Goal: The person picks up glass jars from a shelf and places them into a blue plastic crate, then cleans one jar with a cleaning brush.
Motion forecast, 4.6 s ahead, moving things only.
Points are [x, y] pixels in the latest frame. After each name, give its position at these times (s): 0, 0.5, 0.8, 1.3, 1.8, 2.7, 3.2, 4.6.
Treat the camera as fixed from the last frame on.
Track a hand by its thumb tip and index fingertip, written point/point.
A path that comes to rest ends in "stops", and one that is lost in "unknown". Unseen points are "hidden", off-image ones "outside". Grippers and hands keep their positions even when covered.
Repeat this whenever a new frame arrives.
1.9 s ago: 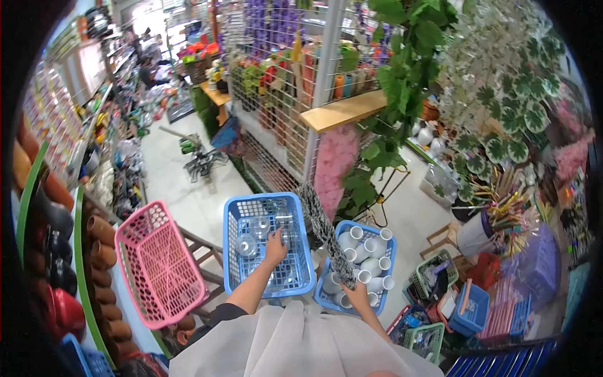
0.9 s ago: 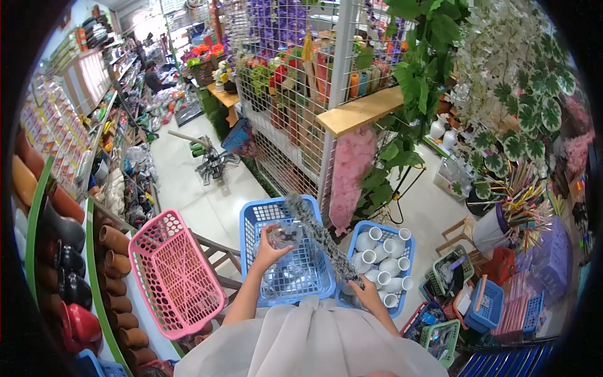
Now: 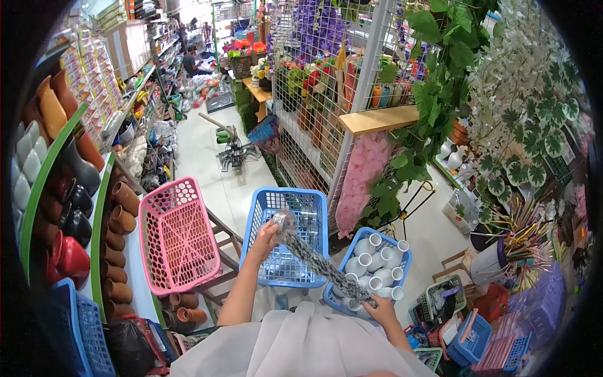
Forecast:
gray fluffy duster brush: [320, 264] [348, 267] [335, 275] [343, 273] [330, 267] [305, 267] [291, 247] [267, 233]
clear round glass jar: [283, 223] [290, 250] [292, 266] [295, 255] [279, 241] [277, 253] [271, 255] [191, 268]
left hand: [276, 225]/[286, 219] [292, 258]/[293, 240] [301, 279]/[294, 247] [285, 263]/[290, 232] [263, 243]/[271, 231] [258, 251]/[285, 240] [250, 253]/[273, 248] [170, 273]/[188, 255]
right hand: [361, 304]/[367, 298] [376, 308]/[380, 302] [372, 310]/[377, 304] [372, 314]/[375, 313] [357, 312]/[360, 307] [338, 306]/[343, 300] [323, 293]/[328, 287] [297, 260]/[306, 250]

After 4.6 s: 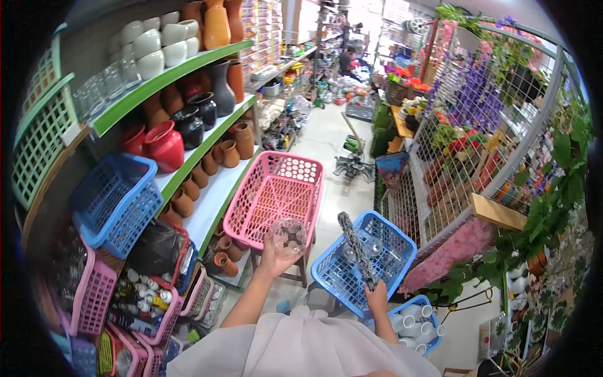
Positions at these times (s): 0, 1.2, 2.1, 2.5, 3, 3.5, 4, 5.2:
gray fluffy duster brush: [357, 250] [356, 258] [356, 258] [356, 258] [356, 258] [356, 258] [356, 258] [413, 260]
clear round glass jar: [289, 237] [139, 295] [62, 251] [60, 246] [65, 248] hidden hidden hidden
left hand: [268, 228]/[293, 225] [142, 321]/[120, 298] [70, 302]/[60, 292] [70, 303]/[59, 292] [66, 302]/[57, 293] [100, 296]/[94, 282] [312, 314]/[317, 299] [375, 273]/[378, 265]
right hand: [364, 287]/[376, 284] [156, 317]/[138, 281] [64, 266]/[54, 233] [56, 253]/[56, 241] [60, 251]/[62, 243] [108, 292]/[113, 284] [354, 308]/[360, 308] [395, 313]/[401, 312]

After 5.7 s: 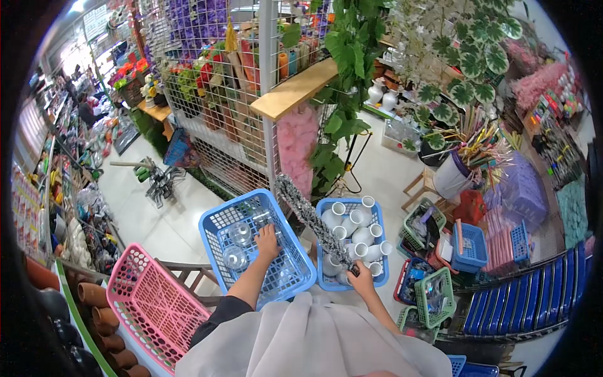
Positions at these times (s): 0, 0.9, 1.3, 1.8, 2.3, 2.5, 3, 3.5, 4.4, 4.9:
gray fluffy duster brush: [316, 224] [270, 240] [272, 249] [277, 237] [278, 247] [277, 230] [273, 234] [267, 237] [246, 246] [240, 244]
clear round glass jar: [269, 233] [227, 232] [212, 220] [220, 229] [212, 227] [222, 233] [231, 247] [202, 241] [195, 241] [212, 232]
left hand: [281, 249]/[273, 224] [210, 227]/[223, 214] [202, 226]/[215, 213] [210, 232]/[221, 218] [203, 233]/[209, 216] [225, 241]/[219, 225] [236, 265]/[218, 229] [193, 261]/[189, 225] [179, 244]/[187, 228] [193, 239]/[214, 226]
right hand: [346, 271]/[351, 265] [324, 269]/[332, 264] [331, 269]/[340, 265] [331, 263]/[340, 260] [332, 268]/[338, 264] [328, 261]/[334, 257] [326, 260]/[334, 259] [319, 266]/[322, 263] [301, 268]/[305, 262] [296, 269]/[301, 264]

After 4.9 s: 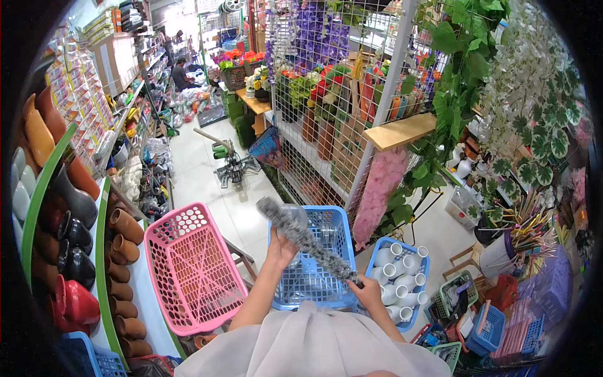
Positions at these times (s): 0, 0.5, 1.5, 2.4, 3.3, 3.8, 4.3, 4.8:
gray fluffy duster brush: [309, 243] [321, 228] [333, 226] [300, 264] stops
clear round glass jar: [290, 222] [297, 227] [287, 229] [273, 276] outside hidden hidden hidden
left hand: [271, 220]/[294, 218] [278, 225]/[300, 221] [267, 231]/[287, 221] [277, 288]/[260, 264] outside unknown
right hand: [349, 281]/[354, 280] [350, 277]/[357, 280] [351, 268]/[357, 271] [304, 299]/[307, 269] outside unknown

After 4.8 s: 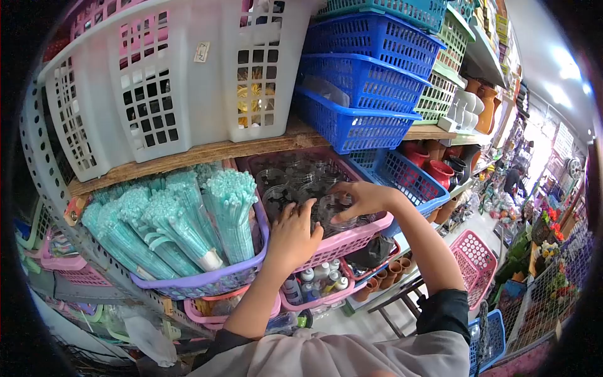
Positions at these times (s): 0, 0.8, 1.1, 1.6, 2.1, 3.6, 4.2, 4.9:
gray fluffy duster brush: [483, 336] [483, 336] [483, 336] [483, 336] [483, 336] [506, 350] outside [496, 365]
clear round glass jar: hidden hidden hidden hidden hidden [483, 328] [488, 343] [488, 345]
left hand: [318, 226]/[311, 200] [317, 227]/[316, 217] [318, 225]/[315, 214] [323, 223]/[322, 207] [456, 275]/[460, 269] [486, 337]/[490, 333] [480, 353]/[494, 346] [483, 352]/[495, 341]
right hand: [336, 225]/[335, 197] [330, 240]/[327, 205] [329, 235]/[329, 198] [341, 252]/[347, 206] [468, 304]/[467, 298] [484, 370]/[483, 375] outside outside

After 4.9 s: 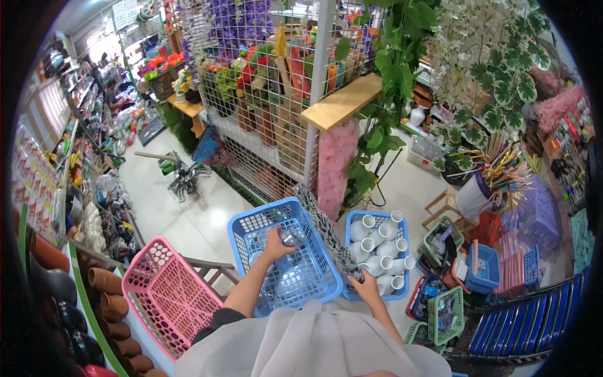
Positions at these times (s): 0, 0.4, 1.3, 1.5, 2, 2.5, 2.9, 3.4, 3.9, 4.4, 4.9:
gray fluffy duster brush: [329, 234] [315, 250] [342, 299] [348, 283] [346, 296] [356, 279] [357, 293] [362, 295] [350, 289] [352, 289] [348, 294]
clear round glass jar: [286, 238] [276, 249] [298, 291] [303, 302] [306, 303] [300, 312] [311, 320] [306, 317] [292, 301] [299, 301] [305, 305]
left hand: [296, 248]/[281, 225] [258, 242]/[273, 232] [278, 298]/[287, 274] [290, 306]/[297, 280] [292, 311]/[298, 281] [300, 320]/[285, 293] [325, 331]/[293, 301] [288, 332]/[293, 299] [278, 321]/[282, 296] [295, 319]/[291, 297] [286, 322]/[303, 291]
right hand: [349, 277]/[355, 272] [351, 282]/[353, 275] [391, 308]/[392, 297] [396, 297]/[398, 287] [396, 306]/[398, 295] [400, 302]/[401, 296] [405, 305]/[406, 297] [406, 309]/[406, 304] [396, 311]/[397, 304] [397, 310]/[399, 301] [392, 311]/[396, 304]

